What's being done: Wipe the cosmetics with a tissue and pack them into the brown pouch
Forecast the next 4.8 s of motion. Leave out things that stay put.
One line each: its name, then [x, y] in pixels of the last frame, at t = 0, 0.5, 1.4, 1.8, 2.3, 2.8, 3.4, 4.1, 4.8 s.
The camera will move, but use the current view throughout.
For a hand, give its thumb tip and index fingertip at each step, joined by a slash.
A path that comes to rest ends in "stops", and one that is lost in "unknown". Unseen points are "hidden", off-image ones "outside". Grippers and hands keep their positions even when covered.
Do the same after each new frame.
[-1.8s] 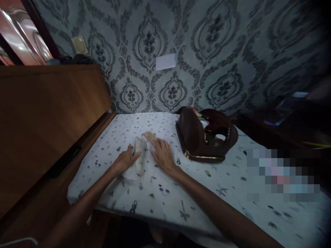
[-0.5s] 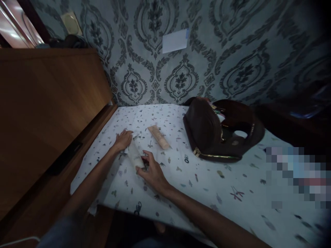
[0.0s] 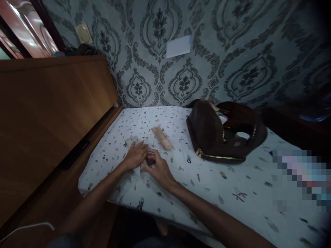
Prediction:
white cosmetic tube: [136, 153] [139, 154] [136, 141] stops
peach cosmetic tube: [162, 138] [160, 140] [164, 150] [173, 155] [172, 153] [171, 152] [175, 159] [168, 155] [163, 150]
white tissue: [140, 164] [148, 153] [177, 165] [159, 145] [155, 141] [150, 150] [162, 155] [152, 141] [176, 157]
left hand: [146, 152]/[151, 150] [146, 152]/[150, 150] [183, 159]/[184, 153] [162, 140]/[161, 139] [154, 141]/[155, 134] [146, 143]/[149, 138] [159, 146]/[159, 146] [149, 135]/[147, 140] [178, 162]/[181, 152]
right hand: [144, 164]/[146, 152] [165, 147]/[162, 140] [179, 162]/[178, 161] [176, 164]/[178, 161] [178, 162]/[177, 158] [176, 162]/[177, 156] [175, 165]/[177, 162] [178, 165]/[174, 158] [181, 158]/[176, 153]

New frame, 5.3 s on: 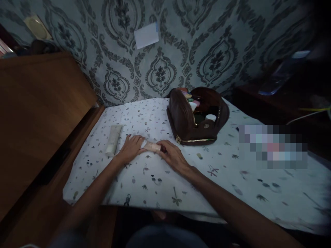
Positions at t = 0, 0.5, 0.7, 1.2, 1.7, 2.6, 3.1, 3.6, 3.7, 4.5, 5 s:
peach cosmetic tube: [149, 146] [147, 146] [147, 146] [151, 148] [149, 144] [151, 143] [149, 141] [147, 141] [151, 142] [147, 138] [152, 141]
white tissue: [144, 143] [134, 141] [132, 143] [147, 144] [140, 133] [142, 135] [137, 133] [153, 136] [148, 138] [160, 139] [142, 132]
left hand: [147, 150]/[145, 140] [138, 147]/[137, 138] [135, 143]/[138, 137] [149, 146]/[149, 139] [144, 132]/[141, 133] [142, 135]/[144, 130] [136, 131]/[139, 130] [150, 147]/[157, 141] [142, 142]/[148, 137] [152, 152]/[162, 145] [137, 134]/[143, 129]

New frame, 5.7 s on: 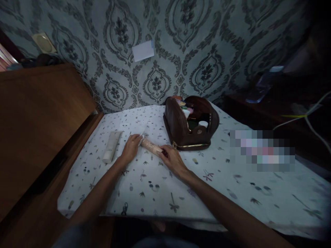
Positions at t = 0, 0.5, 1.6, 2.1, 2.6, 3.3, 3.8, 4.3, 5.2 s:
peach cosmetic tube: [151, 147] [151, 145] [146, 142] [156, 155] [151, 168] [149, 171] [154, 166] [183, 121] [203, 90]
white tissue: [142, 137] [140, 141] [137, 161] [145, 162] [138, 160] [146, 147] [143, 150] [147, 154] [153, 163]
left hand: [138, 141]/[143, 137] [139, 144]/[142, 142] [149, 149]/[150, 146] [141, 141]/[144, 152] [138, 140]/[143, 146] [135, 140]/[140, 144] [138, 142]/[143, 145] unknown
right hand: [158, 152]/[157, 150] [160, 150]/[157, 147] [154, 153]/[154, 144] [154, 163]/[151, 151] [151, 176]/[143, 164] [150, 164]/[146, 156] [158, 178]/[154, 160] [181, 126]/[180, 112] [199, 95]/[201, 87]

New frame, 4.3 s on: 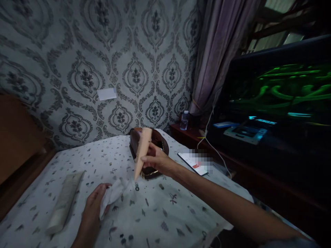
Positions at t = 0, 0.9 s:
peach cosmetic tube: [143, 153] [153, 126]
white tissue: [114, 195] [122, 204]
right hand: [141, 158]/[140, 145] [152, 130]/[152, 124]

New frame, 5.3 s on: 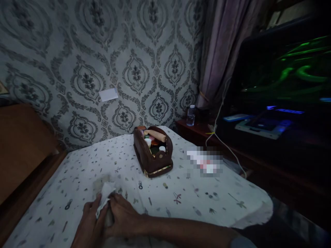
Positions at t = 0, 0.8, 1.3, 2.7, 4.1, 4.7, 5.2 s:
white cosmetic tube: [106, 210] [106, 202] [101, 198] [101, 202] [94, 220] [94, 222] [91, 222]
white tissue: [105, 195] [98, 188] [89, 183] [79, 197] [92, 215] [71, 218] [97, 209]
left hand: [102, 203]/[101, 194] [96, 191]/[97, 185] [85, 188]/[85, 185] [82, 191]/[85, 194] [95, 216]/[96, 209] [74, 216]/[76, 218] [98, 209]/[102, 202]
right hand: [100, 238]/[103, 200] [112, 212]/[111, 194] [113, 208]/[110, 194] [115, 205]/[115, 196] [113, 220]/[112, 208] [114, 223]/[110, 210] [110, 221]/[108, 211]

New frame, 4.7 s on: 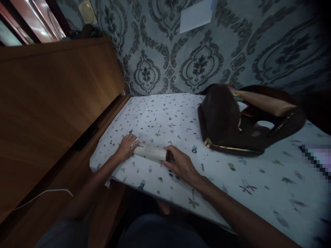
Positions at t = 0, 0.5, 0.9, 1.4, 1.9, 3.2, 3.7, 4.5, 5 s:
white cosmetic tube: [150, 152] [149, 151] [152, 151] [147, 150] [149, 147] [142, 152] [146, 154] stops
white tissue: [134, 141] [155, 146] [152, 147] [129, 137] [167, 143] [168, 147] [127, 145] [155, 150] [128, 140]
left hand: [137, 141]/[137, 143] [156, 146]/[158, 143] [151, 144]/[152, 146] [130, 133]/[128, 141] [164, 140]/[168, 136] [165, 147]/[170, 142] [126, 144]/[124, 139] [156, 147]/[152, 152] [127, 136]/[126, 142]

